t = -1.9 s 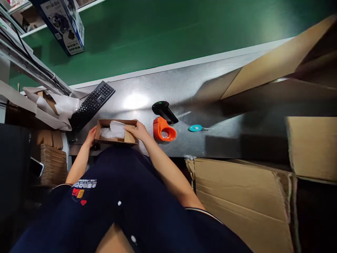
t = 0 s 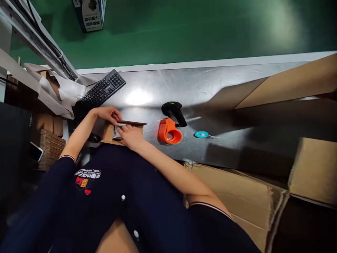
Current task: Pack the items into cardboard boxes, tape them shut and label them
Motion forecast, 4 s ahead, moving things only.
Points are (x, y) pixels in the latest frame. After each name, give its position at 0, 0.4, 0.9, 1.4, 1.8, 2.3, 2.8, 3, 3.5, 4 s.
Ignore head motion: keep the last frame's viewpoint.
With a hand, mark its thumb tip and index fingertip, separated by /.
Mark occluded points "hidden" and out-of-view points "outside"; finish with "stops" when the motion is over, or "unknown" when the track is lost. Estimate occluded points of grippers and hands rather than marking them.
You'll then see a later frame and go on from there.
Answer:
small brown cardboard box: (123, 134) (128, 131) (132, 132) (131, 133) (125, 126) (124, 122) (126, 125) (127, 126) (129, 131) (134, 133)
item in white plastic bag: (118, 131) (126, 132) (124, 132) (125, 134) (154, 128) (153, 133) (151, 137) (141, 140) (130, 139) (127, 133)
left hand: (117, 127)/(121, 123) (109, 139)/(113, 113) (117, 133)/(115, 112) (112, 143)/(116, 113) (111, 138)/(111, 107) (113, 134)/(107, 109) (117, 135)/(114, 109) (116, 133)/(113, 110) (115, 135)/(114, 114) (118, 138)/(115, 116)
right hand: (121, 136)/(119, 132) (128, 138)/(128, 132) (126, 140)/(123, 129) (128, 141)/(122, 132) (167, 143)/(170, 130) unknown

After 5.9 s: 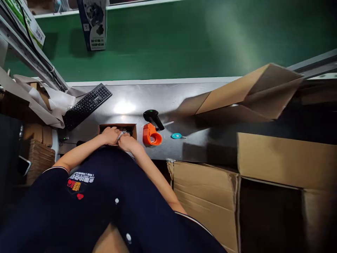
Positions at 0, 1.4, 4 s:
small brown cardboard box: (118, 134) (119, 137) (129, 95)
item in white plastic bag: (121, 134) (116, 137) (129, 128)
left hand: (117, 141)/(121, 135) (110, 135)/(97, 118) (123, 114)/(115, 102)
right hand: (119, 140)/(120, 137) (123, 134)/(135, 121) (136, 136)/(131, 138)

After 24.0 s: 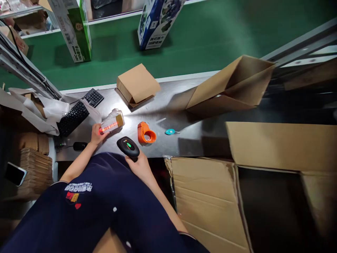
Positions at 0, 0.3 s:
left hand: (108, 132)/(102, 128) (110, 135)/(107, 137)

